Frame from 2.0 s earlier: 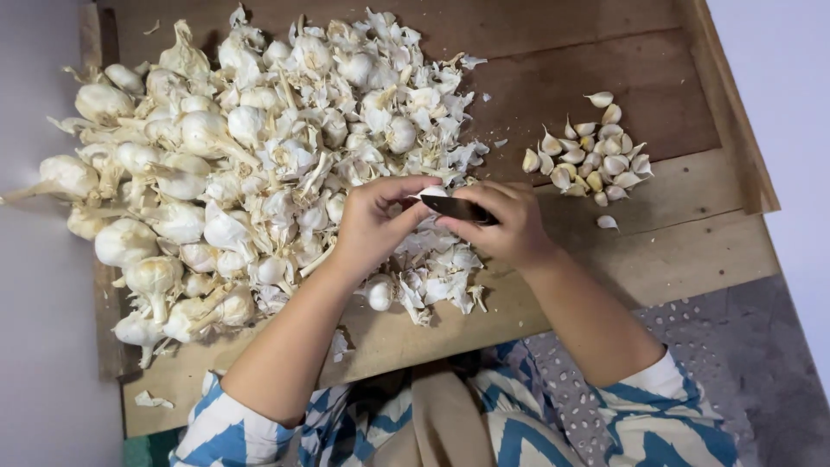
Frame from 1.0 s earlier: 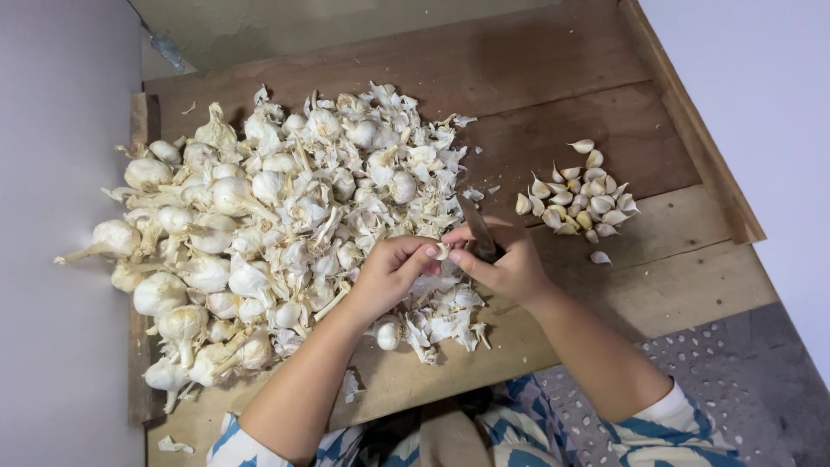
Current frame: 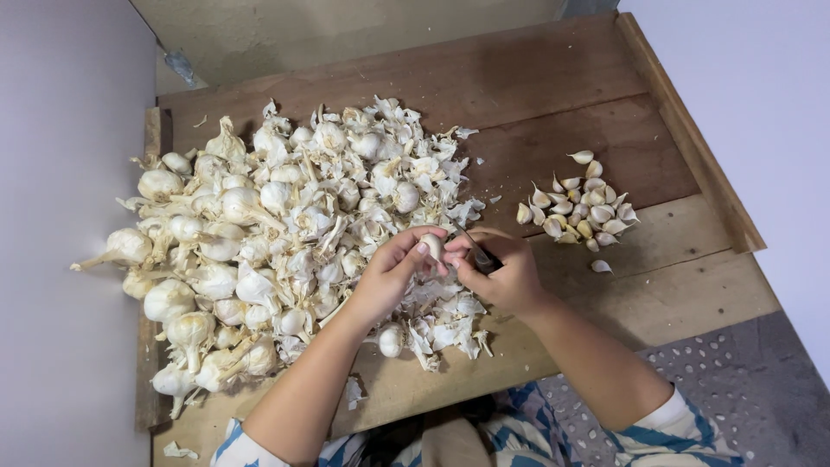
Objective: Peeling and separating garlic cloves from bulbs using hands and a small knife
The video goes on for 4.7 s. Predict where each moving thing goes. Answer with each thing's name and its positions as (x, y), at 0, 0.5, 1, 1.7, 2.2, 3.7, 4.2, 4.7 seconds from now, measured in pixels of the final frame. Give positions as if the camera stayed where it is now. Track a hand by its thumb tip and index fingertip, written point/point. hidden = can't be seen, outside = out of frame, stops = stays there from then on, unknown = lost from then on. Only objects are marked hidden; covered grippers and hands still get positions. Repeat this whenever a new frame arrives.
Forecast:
small dark knife: (476, 252) (461, 261) (517, 199) (472, 238) (466, 246) (470, 246) (480, 247) (459, 252)
pale garlic clove: (433, 246) (445, 261) hidden hidden hidden hidden hidden hidden
garlic clove with pointed tip: hidden hidden hidden (441, 257) (445, 262) (450, 262) (467, 260) (453, 264)
left hand: (425, 246)/(444, 232) (437, 261)/(440, 253) (408, 232)/(419, 238) (438, 273)/(439, 242) (448, 274)/(445, 254) (453, 274)/(438, 294) (430, 268)/(418, 260) (455, 267)/(453, 257)
right hand: (453, 257)/(450, 249) (442, 266)/(438, 248) (511, 215)/(518, 204) (453, 263)/(449, 253) (449, 273)/(451, 251) (456, 270)/(455, 253) (455, 270)/(452, 267) (446, 274)/(444, 228)

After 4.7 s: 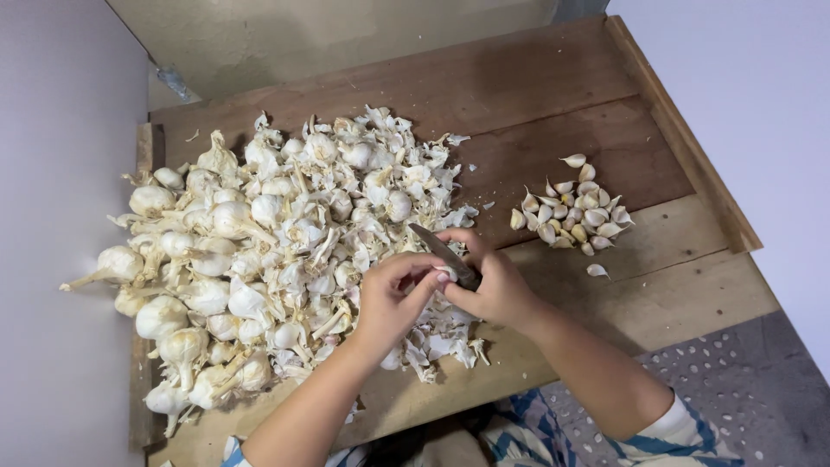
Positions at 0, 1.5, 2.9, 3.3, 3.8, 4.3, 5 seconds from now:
small dark knife: (451, 261) (460, 266) (575, 186) (514, 225) (492, 239) (482, 247) (472, 246)
garlic clove with pointed tip: (446, 272) (442, 266) hidden (634, 295) stops
small white garlic bulb: hidden hidden (421, 254) (416, 246) (417, 252) (419, 250) (437, 272)
left hand: (447, 276)/(445, 266) (443, 272)/(439, 280) (420, 273)/(426, 249) (416, 262)/(412, 239) (417, 261)/(414, 241) (430, 265)/(423, 225) (445, 287)/(449, 242)
right hand: (440, 283)/(436, 237) (453, 269)/(450, 266) (563, 212)/(567, 210) (505, 246)/(508, 252) (486, 255)/(496, 269) (460, 254)/(455, 253) (453, 264)/(451, 262)

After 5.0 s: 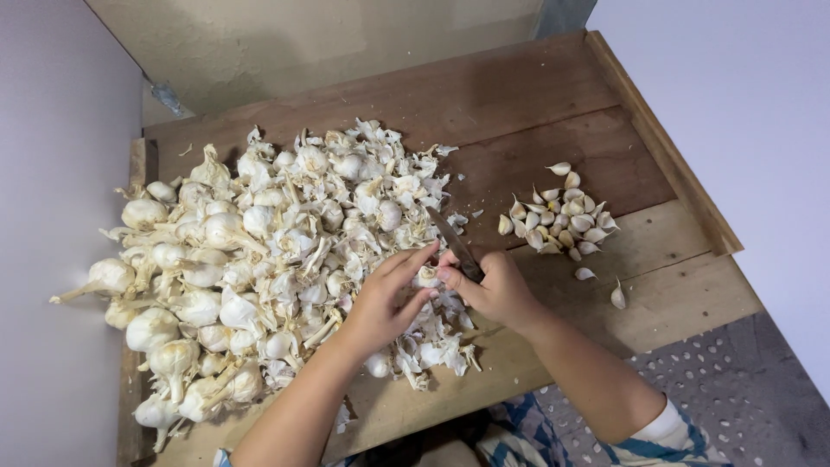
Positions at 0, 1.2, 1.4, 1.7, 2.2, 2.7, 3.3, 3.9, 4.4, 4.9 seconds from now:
small dark knife: (460, 252) (431, 287) (428, 288) (430, 285) (422, 282) (427, 280) (424, 278) (425, 286) (429, 272) (448, 269)
small white garlic bulb: (427, 278) (413, 275) (412, 272) (411, 271) (412, 269) (410, 275) (407, 272) (411, 275) (414, 276) (417, 258)
left hand: (435, 292)/(437, 248) (427, 287)/(426, 266) (426, 282)/(426, 256) (421, 282)/(417, 266) (417, 281)/(411, 261) (417, 275)/(406, 267) (400, 271)/(398, 253) (429, 291)/(418, 270) (433, 288)/(422, 263) (401, 268)/(423, 262)
right hand: (442, 270)/(440, 268) (439, 296)/(414, 255) (439, 296)/(412, 257) (443, 292)/(412, 251) (431, 293)/(408, 249) (430, 291)/(415, 249) (427, 289)/(416, 245) (438, 295)/(414, 261) (435, 281)/(416, 248) (457, 260)/(442, 288)

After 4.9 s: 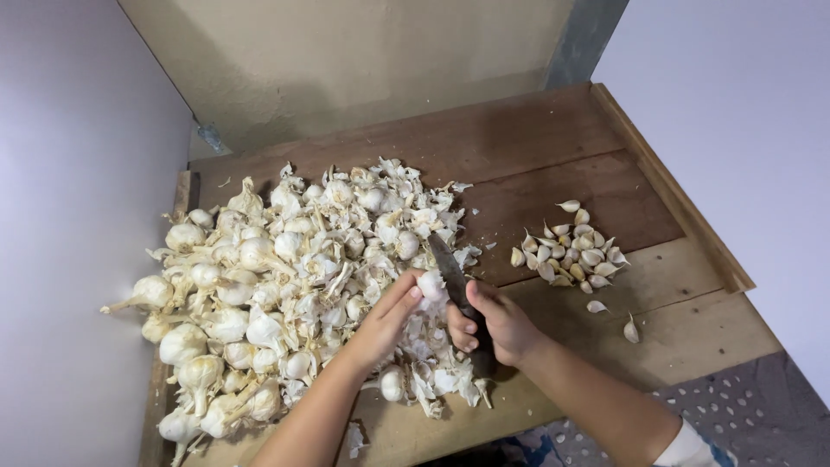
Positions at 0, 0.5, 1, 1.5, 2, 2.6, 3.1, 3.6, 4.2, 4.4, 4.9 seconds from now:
small dark knife: (460, 297) (472, 286) (466, 291) (471, 294) (466, 295) (444, 296) (463, 273) (468, 275) (471, 272) (476, 272) (483, 264)
small white garlic bulb: (432, 285) (408, 298) (386, 310) (421, 288) (444, 304) (432, 303) (438, 289) (434, 289) (433, 291) (437, 291) hidden
left hand: (416, 294)/(437, 289) (398, 274)/(404, 273) (382, 322)/(392, 302) (401, 293)/(419, 269) (449, 320)/(442, 281) (448, 306)/(442, 293) (435, 294)/(433, 277) (441, 300)/(438, 271) (436, 299)/(440, 292) (432, 303)/(440, 294) (415, 289)/(428, 279)
right hand: (470, 289)/(455, 315) (481, 259)/(452, 299) (470, 271)/(450, 285) (448, 303)/(439, 286) (440, 320)/(440, 294) (448, 312)/(445, 285) (449, 294)/(438, 280) (446, 289)/(439, 282) (449, 288)/(443, 289) (450, 284)/(446, 285) (454, 281)/(451, 264)

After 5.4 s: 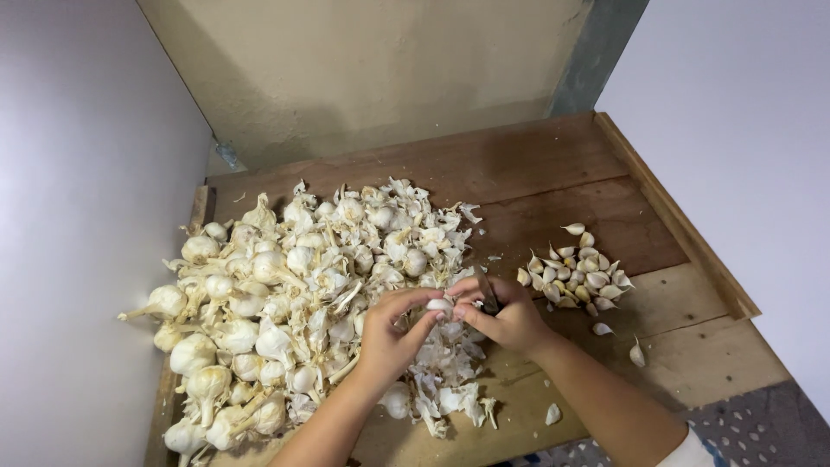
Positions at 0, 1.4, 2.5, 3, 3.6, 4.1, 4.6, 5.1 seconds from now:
small dark knife: (488, 294) (500, 290) (494, 273) (541, 242) (476, 307) (468, 312) (467, 333) (482, 311)
white garlic clove: (440, 306) (446, 301) (488, 279) hidden hidden hidden hidden hidden
pinkish garlic clove: hidden hidden hidden hidden (399, 323) (435, 318) (441, 323) (444, 309)
left hand: (445, 315)/(442, 297) (424, 297)/(421, 293) (439, 314)/(428, 303) (392, 290)/(412, 279) (392, 339)/(404, 318) (446, 331)/(450, 305) (448, 329)/(455, 311) (453, 323)/(453, 296)
right hand: (456, 309)/(449, 294) (461, 301)/(463, 300) (488, 292)/(487, 276) (530, 257)/(543, 235) (457, 322)/(446, 304) (441, 324)/(447, 321) (454, 330)/(439, 317) (467, 312)/(458, 300)

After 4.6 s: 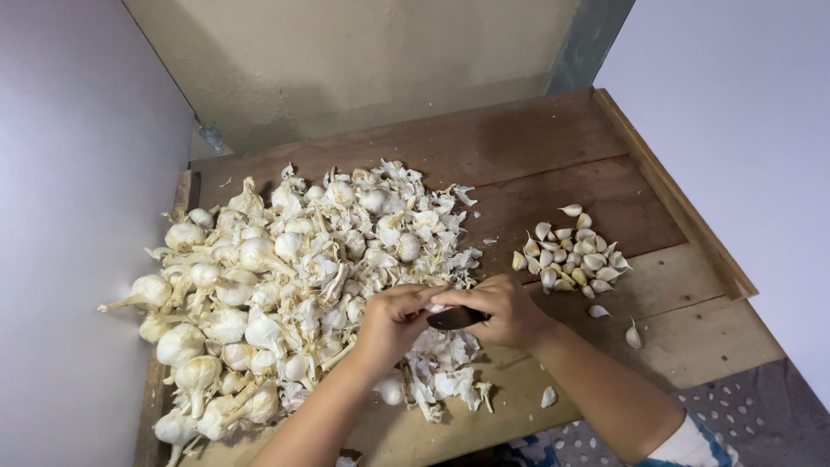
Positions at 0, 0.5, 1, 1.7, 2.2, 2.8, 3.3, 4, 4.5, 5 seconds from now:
small dark knife: (462, 317) (477, 294) (474, 305) (462, 297) (463, 300) (462, 305) (459, 303) (478, 303) (470, 309) (474, 294)
pinkish garlic clove: (436, 307) (438, 293) (437, 300) (442, 308) (435, 280) (425, 290) (431, 290) (432, 295) (437, 307) (418, 280)
left hand: (443, 313)/(450, 295) (448, 307)/(447, 279) (427, 295)/(451, 296) (446, 315)/(451, 304) (427, 296)/(445, 304) (431, 301)/(434, 277) (436, 302)/(448, 299) (449, 312)/(454, 282) (452, 321)/(460, 309) (421, 286)/(432, 261)
right hand: (449, 314)/(433, 301) (462, 295)/(452, 284) (457, 307)/(447, 297) (460, 302)/(451, 289) (461, 310)/(451, 297) (455, 314)/(451, 300) (450, 304)/(445, 299) (449, 300)/(451, 292) (441, 314)/(435, 288) (454, 288)/(451, 295)

